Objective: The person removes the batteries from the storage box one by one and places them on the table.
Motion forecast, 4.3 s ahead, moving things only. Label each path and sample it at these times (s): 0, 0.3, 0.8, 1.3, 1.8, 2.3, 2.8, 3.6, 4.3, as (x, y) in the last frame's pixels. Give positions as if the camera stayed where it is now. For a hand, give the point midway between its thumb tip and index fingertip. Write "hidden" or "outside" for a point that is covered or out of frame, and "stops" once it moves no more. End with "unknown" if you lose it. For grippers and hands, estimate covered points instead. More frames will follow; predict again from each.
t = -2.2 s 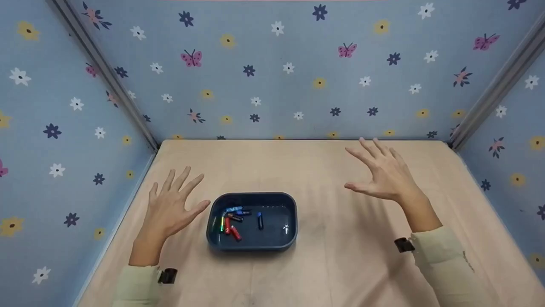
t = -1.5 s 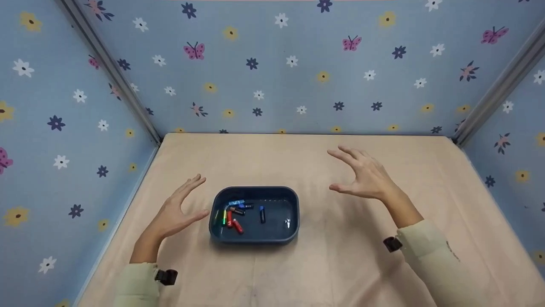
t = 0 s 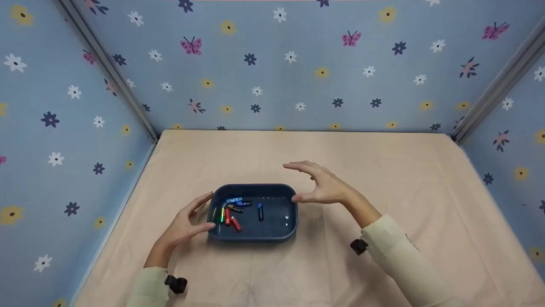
right hand: (282, 179) (274, 182) (261, 188) (255, 200) (255, 206) (255, 207) stops

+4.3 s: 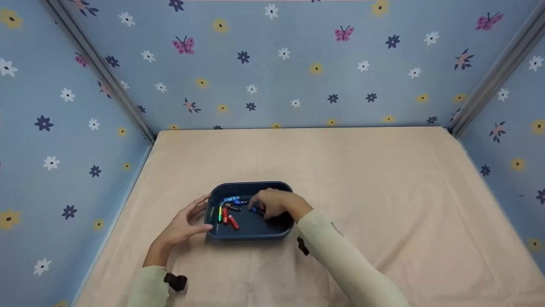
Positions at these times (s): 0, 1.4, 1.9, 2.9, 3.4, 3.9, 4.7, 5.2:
black battery with blue end: (257, 211) (257, 199) (273, 193) (315, 189) (315, 199) (315, 202) (322, 201) (321, 202)
right hand: (251, 209) (248, 198) (265, 191) (306, 187) (308, 197) (307, 199) (313, 199) (316, 188)

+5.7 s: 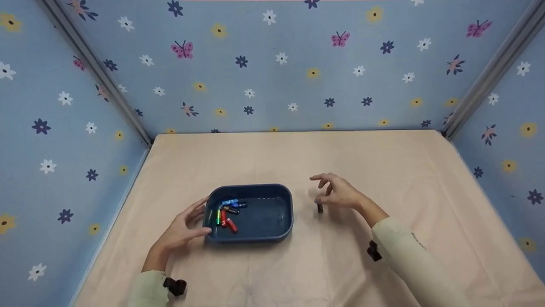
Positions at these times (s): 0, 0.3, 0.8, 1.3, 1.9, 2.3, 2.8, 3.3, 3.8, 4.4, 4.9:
right hand: (307, 186) (297, 182) (274, 185) (256, 184) (230, 195) (229, 210) (226, 218) (220, 222) (222, 223) (235, 220) (230, 221)

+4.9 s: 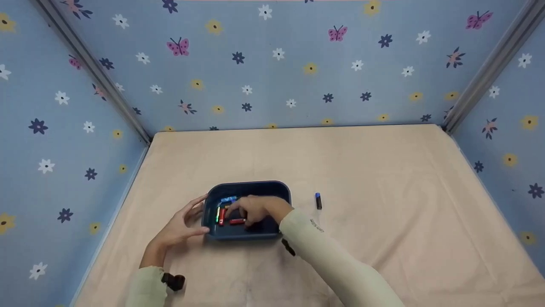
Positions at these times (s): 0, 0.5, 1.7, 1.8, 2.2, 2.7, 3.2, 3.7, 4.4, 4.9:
red battery: (238, 222) (240, 222) (243, 209) (245, 208) (251, 204) (264, 195) (285, 196) (308, 191) (331, 184) (326, 194)
right hand: (229, 219) (233, 219) (236, 207) (237, 206) (245, 202) (257, 193) (278, 193) (300, 188) (323, 181) (319, 191)

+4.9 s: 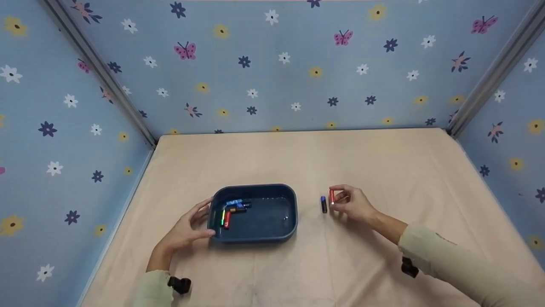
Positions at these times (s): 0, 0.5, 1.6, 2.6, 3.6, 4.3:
right hand: (324, 194) (322, 199) (320, 200) (320, 187) (277, 183) (243, 194)

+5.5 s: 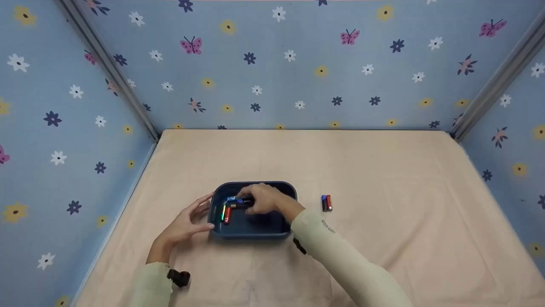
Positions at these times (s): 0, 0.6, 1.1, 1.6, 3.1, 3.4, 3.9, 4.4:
black battery with blue end: (244, 202) (245, 205) (245, 207) (249, 211) (255, 209) (262, 209) (271, 204) (282, 199)
right hand: (235, 201) (236, 203) (236, 205) (243, 208) (247, 206) (255, 205) (263, 201) (274, 196)

